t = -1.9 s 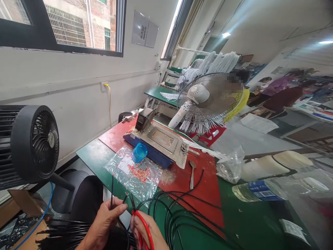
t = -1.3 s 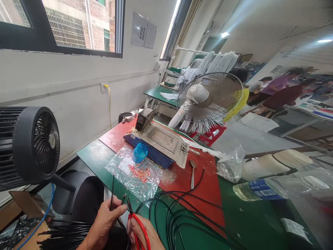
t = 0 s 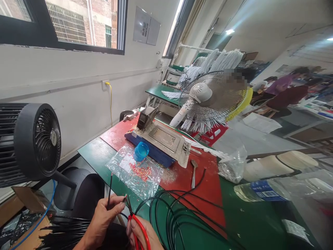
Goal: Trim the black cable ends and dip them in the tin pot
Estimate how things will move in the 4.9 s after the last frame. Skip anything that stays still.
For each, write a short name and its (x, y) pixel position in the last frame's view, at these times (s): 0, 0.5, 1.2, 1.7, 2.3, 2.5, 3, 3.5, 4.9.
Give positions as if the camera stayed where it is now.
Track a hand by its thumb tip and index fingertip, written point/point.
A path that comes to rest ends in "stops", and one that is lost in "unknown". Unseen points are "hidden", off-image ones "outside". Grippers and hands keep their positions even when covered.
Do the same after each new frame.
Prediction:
red-handled scissors: (135, 224) (135, 224) (134, 225) (134, 225) (136, 226) (135, 225) (141, 219) (144, 212) (138, 217)
black cable: (122, 215) (122, 214) (121, 213) (122, 214) (115, 210) (119, 211) (128, 209) (132, 214) (126, 209)
left hand: (126, 202)/(128, 199) (125, 202)/(126, 197) (126, 202)/(126, 196) (125, 203)/(126, 198) (123, 203)/(125, 201) (127, 208)/(128, 208) (128, 207)/(130, 205) (133, 213)/(133, 213) (127, 202)/(128, 201)
right hand: (131, 217)/(129, 236) (132, 215)/(127, 233) (131, 217)/(127, 239) (131, 217)/(128, 239) (134, 213)/(127, 234) (134, 212)/(127, 231) (129, 216)/(131, 218) (132, 207)/(133, 209) (125, 215)/(126, 211)

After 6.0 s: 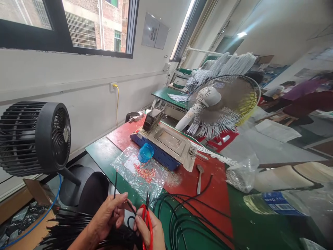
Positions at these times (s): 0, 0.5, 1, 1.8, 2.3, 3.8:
red-handled scissors: (147, 219) (150, 217) (151, 218) (153, 218) (155, 214) (155, 213)
black cable: (133, 214) (138, 210) (139, 210) (140, 209) (141, 205) (140, 204)
left hand: (128, 192)/(133, 209) (130, 196)/(135, 206) (132, 196)/(137, 207) (132, 197)/(139, 209) (129, 191)/(135, 197) (130, 193)/(134, 199)
right hand: (137, 213)/(135, 218) (141, 210)/(140, 223) (142, 210)/(138, 218) (144, 209)/(143, 221) (146, 205)/(142, 215) (145, 205)/(142, 214)

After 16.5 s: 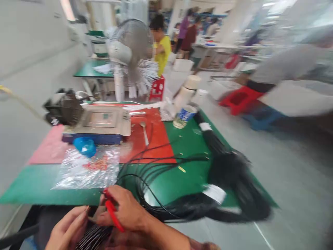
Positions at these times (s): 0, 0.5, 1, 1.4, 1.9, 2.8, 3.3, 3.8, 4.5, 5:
red-handled scissors: (112, 210) (103, 222) (104, 211) (103, 198) (96, 204) (95, 211) (95, 212) (94, 212) (95, 211) (97, 204)
black cable: (98, 222) (82, 233) (84, 226) (93, 215) (88, 223) (85, 222) (84, 222) (82, 222) (86, 216) (85, 208)
left hand: (89, 210)/(90, 206) (79, 208)/(85, 208) (82, 198)/(85, 200) (81, 197)/(88, 196) (82, 208)/(89, 208) (83, 210)/(88, 220) (80, 211)/(89, 218) (79, 214)/(85, 222) (82, 208)/(87, 213) (79, 211)/(87, 208)
right hand: (91, 229)/(99, 209) (91, 224)/(103, 223) (94, 211)/(104, 215) (88, 198)/(100, 207) (80, 204)/(92, 214) (82, 204)/(88, 224) (82, 205)/(88, 222) (82, 208)/(89, 222) (84, 205)/(88, 224) (81, 201)/(91, 216)

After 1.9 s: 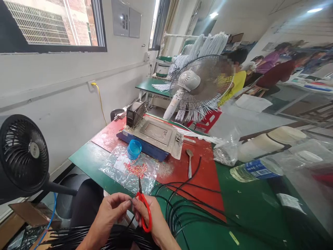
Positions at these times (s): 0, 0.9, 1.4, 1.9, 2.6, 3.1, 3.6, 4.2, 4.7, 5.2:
red-handled scissors: (143, 206) (141, 211) (141, 212) (140, 213) (140, 211) (144, 207) (140, 208) (125, 217) (152, 157) (145, 152)
black cable: (132, 218) (130, 214) (130, 214) (130, 213) (131, 210) (132, 202) (129, 203) (121, 200) (142, 182) (134, 172)
left hand: (131, 200)/(132, 204) (130, 202)/(131, 214) (130, 203)/(132, 213) (131, 204)/(132, 215) (129, 200)/(131, 207) (129, 201)/(131, 202) (128, 199)/(129, 199) (122, 189)/(124, 188) (101, 192)/(103, 190) (95, 195)/(96, 190)
right hand: (133, 197)/(134, 211) (134, 197)/(131, 218) (134, 198)/(131, 217) (133, 200)/(132, 217) (134, 200)/(130, 218) (134, 194)/(133, 212) (129, 197)/(131, 214) (126, 216)/(119, 207) (143, 151)/(146, 155) (140, 147)/(139, 148)

